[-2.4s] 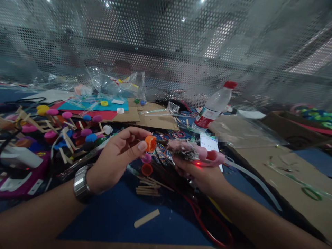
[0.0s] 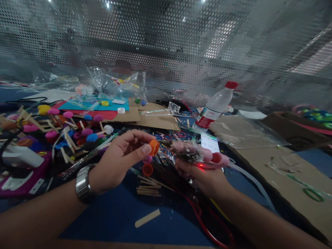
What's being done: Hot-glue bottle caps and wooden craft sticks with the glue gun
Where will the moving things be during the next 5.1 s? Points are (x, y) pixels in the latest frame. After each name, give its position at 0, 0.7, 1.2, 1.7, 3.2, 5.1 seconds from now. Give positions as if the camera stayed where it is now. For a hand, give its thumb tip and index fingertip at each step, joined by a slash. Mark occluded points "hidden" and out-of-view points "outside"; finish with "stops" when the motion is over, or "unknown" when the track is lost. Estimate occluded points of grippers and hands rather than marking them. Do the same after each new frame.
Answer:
pink hot glue gun: (196, 155) (203, 154) (202, 153) (193, 141) (199, 159) (197, 158)
orange bottle cap: (154, 147) (156, 151) (156, 152) (154, 148) (152, 143) (163, 158)
left hand: (154, 146)/(153, 142) (161, 150)/(160, 146) (162, 152)/(157, 148) (160, 149)/(156, 146) (157, 145)/(149, 137) (173, 169)/(164, 155)
right hand: (174, 159)/(169, 152) (175, 162)/(179, 162) (172, 159)/(181, 163) (162, 153)/(178, 154) (173, 157)/(169, 144) (164, 162)/(171, 164)

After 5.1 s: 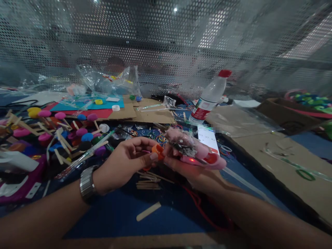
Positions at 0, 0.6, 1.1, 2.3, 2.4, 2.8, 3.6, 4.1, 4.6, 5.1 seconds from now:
left hand: (169, 162)/(160, 149) (169, 154)/(163, 153) (167, 160)/(163, 151) (169, 160)/(162, 160) (169, 160)/(161, 161) (169, 158)/(162, 162) (168, 157)/(166, 160) (164, 155)/(164, 159) (170, 160)/(164, 160) (170, 159)/(163, 160)

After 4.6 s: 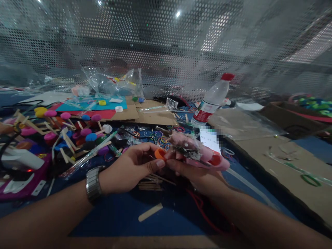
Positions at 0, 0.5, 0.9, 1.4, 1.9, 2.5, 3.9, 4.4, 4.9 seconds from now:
left hand: (173, 161)/(167, 161) (173, 160)/(166, 161) (172, 160)/(169, 160) (171, 160)/(168, 161) (171, 157)/(170, 161) (171, 163)/(168, 163) (169, 154)/(167, 150) (148, 135)/(145, 139) (152, 141)/(152, 142)
right hand: (163, 160)/(172, 162) (164, 158)/(175, 157) (164, 159)/(173, 159) (163, 158)/(177, 159) (163, 161)/(171, 152) (165, 159)/(172, 163) (163, 160)/(172, 161) (165, 159)/(170, 159) (163, 157)/(170, 156)

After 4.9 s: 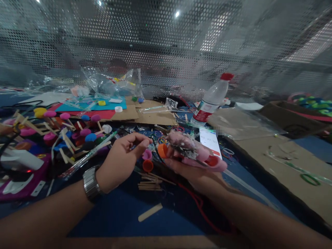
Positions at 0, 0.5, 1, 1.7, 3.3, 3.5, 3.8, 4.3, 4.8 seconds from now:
pink hot glue gun: (193, 151) (191, 153) (195, 153) (195, 154) (198, 145) (196, 147) stops
left hand: (152, 141)/(152, 142) (167, 165)/(166, 146) (168, 162)/(164, 152) (172, 157)/(171, 158) (165, 150)/(165, 152) (164, 149)/(163, 150) (170, 154)/(168, 154) (167, 159)/(165, 151) (166, 159)/(161, 150)
right hand: (163, 157)/(170, 156) (161, 161)/(167, 159) (161, 159)/(167, 160) (162, 159)/(166, 162) (168, 149)/(179, 150) unknown

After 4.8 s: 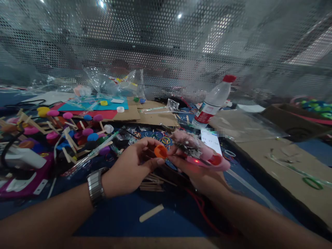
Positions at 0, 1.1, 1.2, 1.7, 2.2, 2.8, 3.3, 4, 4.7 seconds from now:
left hand: (168, 160)/(163, 151) (163, 157)/(160, 144) (165, 159)/(161, 146) (167, 163)/(162, 149) (172, 163)/(162, 149) (168, 164)/(161, 152) (170, 168)/(162, 152) (170, 165)/(162, 150) (169, 163)/(162, 149)

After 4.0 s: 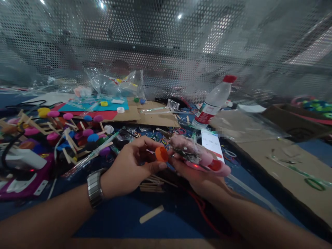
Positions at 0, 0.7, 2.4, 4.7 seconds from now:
pink hot glue gun: (196, 155) (198, 155) hidden (195, 146)
orange bottle cap: (162, 154) (161, 153) (162, 158) (161, 165)
left hand: (170, 166)/(162, 151) (169, 164)/(162, 150) (171, 168)/(158, 160) (165, 161)/(167, 168)
right hand: (168, 156)/(167, 142) (169, 155)/(169, 156) unknown

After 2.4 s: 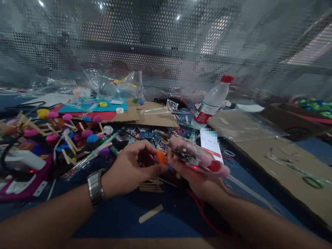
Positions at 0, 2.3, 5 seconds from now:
orange bottle cap: (161, 158) (160, 165) (155, 145)
left hand: (169, 168)/(157, 160) (164, 161)/(166, 168) (162, 155)/(152, 138)

